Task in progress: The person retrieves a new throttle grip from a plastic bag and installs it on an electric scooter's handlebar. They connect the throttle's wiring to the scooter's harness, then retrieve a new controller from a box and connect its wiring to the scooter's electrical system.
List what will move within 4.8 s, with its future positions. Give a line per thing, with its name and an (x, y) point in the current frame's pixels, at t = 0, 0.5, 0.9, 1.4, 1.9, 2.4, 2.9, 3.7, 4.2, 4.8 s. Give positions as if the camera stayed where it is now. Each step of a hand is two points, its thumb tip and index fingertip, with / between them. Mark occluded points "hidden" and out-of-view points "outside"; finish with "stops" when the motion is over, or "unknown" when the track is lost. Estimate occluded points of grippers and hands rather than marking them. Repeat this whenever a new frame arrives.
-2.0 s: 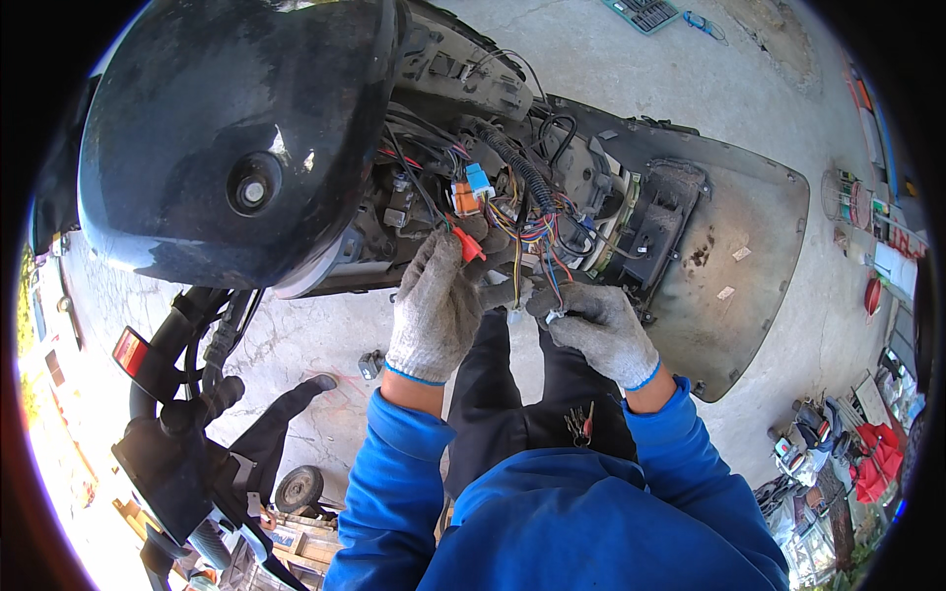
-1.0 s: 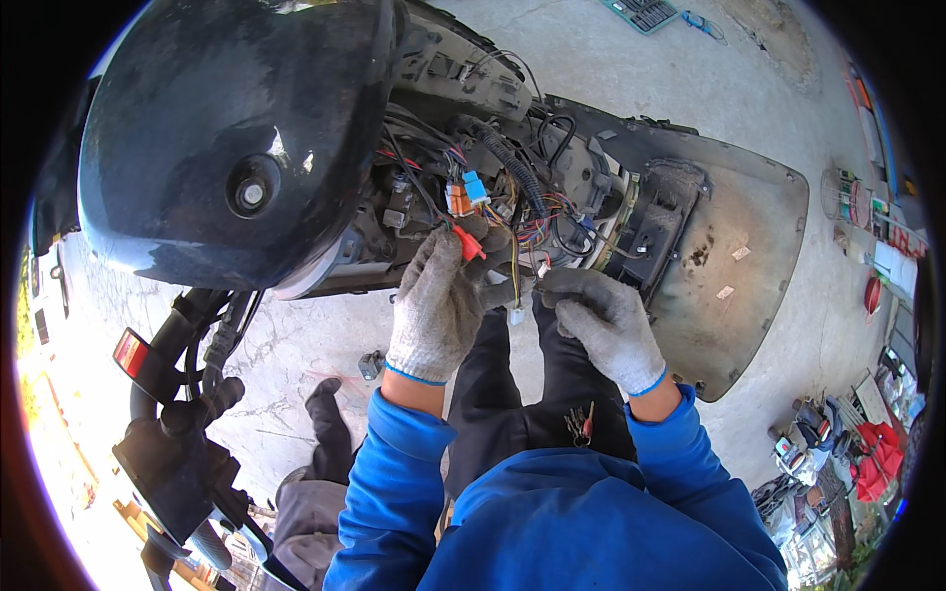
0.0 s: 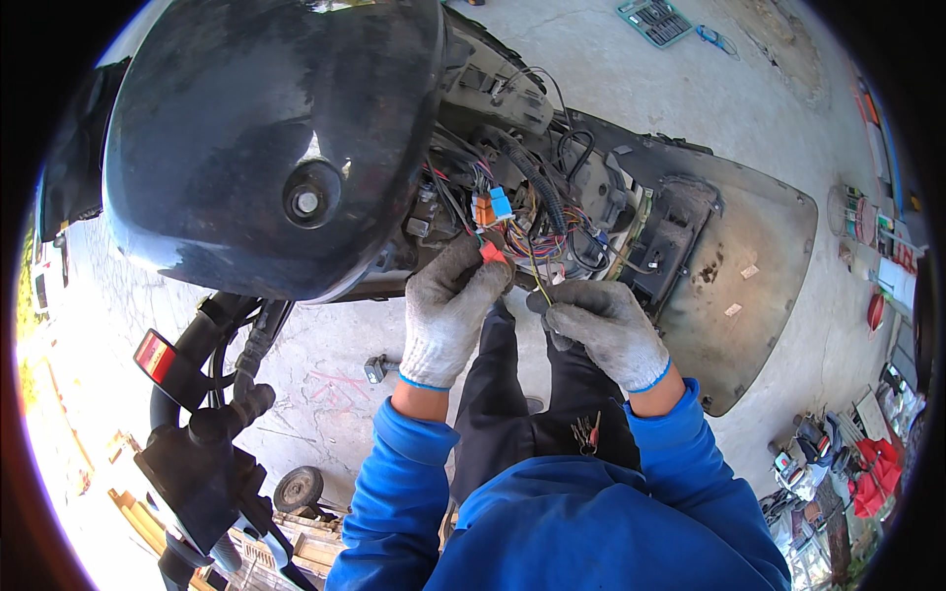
red connector on black cable: (492, 254) (476, 260) (480, 262) (472, 257) (485, 278) (491, 267) (491, 255) (491, 244) stops
white connector with yellow and black wires: (551, 309) (550, 319) (550, 325) (539, 320) (543, 317) (526, 284) (520, 261) (514, 243) stops
left hand: (496, 267)/(496, 243) (504, 269)/(488, 245) (508, 274)/(493, 245) (487, 262)/(490, 250) (470, 254)/(486, 246) (458, 237)/(481, 236) (448, 242)/(472, 243) (452, 242)/(466, 236) (446, 241)/(468, 234) (455, 232)/(474, 235)
right hand: (550, 314)/(533, 304) (547, 311)/(531, 312) (547, 315)/(532, 313) (547, 318)/(528, 301) (544, 329)/(528, 297) (538, 289)/(524, 262) (531, 271)/(520, 253) (521, 255)/(514, 244) (516, 251)/(515, 252) (513, 264)/(512, 261)

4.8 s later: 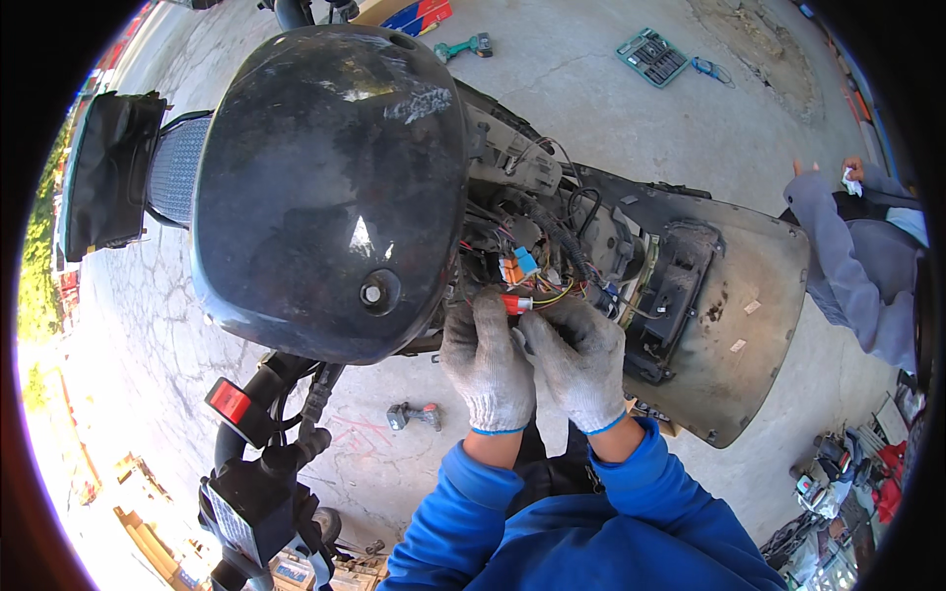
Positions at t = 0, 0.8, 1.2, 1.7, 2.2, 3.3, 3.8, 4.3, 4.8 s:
red connector on black cable: (511, 304) (516, 308) (518, 308) (517, 309) (484, 323) (494, 337) (512, 312) (518, 312) (510, 310)
white connector with yellow and black wires: (525, 304) (529, 310) (528, 310) (538, 323) (547, 336) hidden hidden hidden hidden
black-sleeved multicolored wiring bundle: (563, 266) (563, 266) (563, 266) (563, 266) (563, 266) (563, 274) (581, 259) (570, 260) (569, 278)
left hand: (478, 297)/(494, 298) (484, 290)/(494, 270) (495, 296)/(509, 284) (499, 296)/(513, 288) (454, 305)/(480, 292) (464, 315)/(482, 301) (528, 323)/(531, 300) (545, 319)/(552, 293) (506, 324)/(502, 283)
right hand: (529, 324)/(529, 320) (536, 329)/(535, 293) (534, 329)/(534, 297) (529, 332)/(526, 296) (596, 304)/(610, 262) (526, 323)/(529, 301) (569, 287)/(564, 268) (573, 261)/(562, 263) (571, 302)/(559, 291)

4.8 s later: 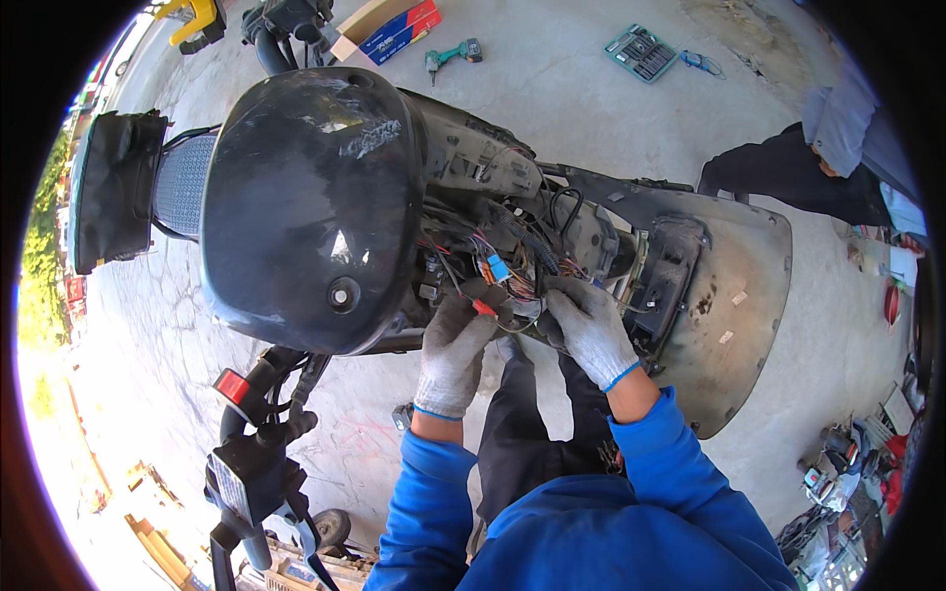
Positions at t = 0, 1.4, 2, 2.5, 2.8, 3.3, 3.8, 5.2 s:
red connector on black cable: (483, 307) (516, 383) (516, 383) hidden hidden hidden hidden hidden
left hand: (486, 321)/(483, 283) (557, 449)/(568, 433) (545, 500)/(537, 511) (606, 402)/(593, 421) (624, 373)/(617, 372) (722, 333)/(712, 313) (747, 360)/(719, 330) (762, 372)/(753, 379)
right hand: (549, 298)/(540, 288) (611, 510)/(618, 494) (652, 503)/(646, 501) (657, 502)/(648, 502) (673, 486)/(667, 481) (725, 447)/(717, 447) (782, 410)/(775, 417) (804, 177)/(801, 181)

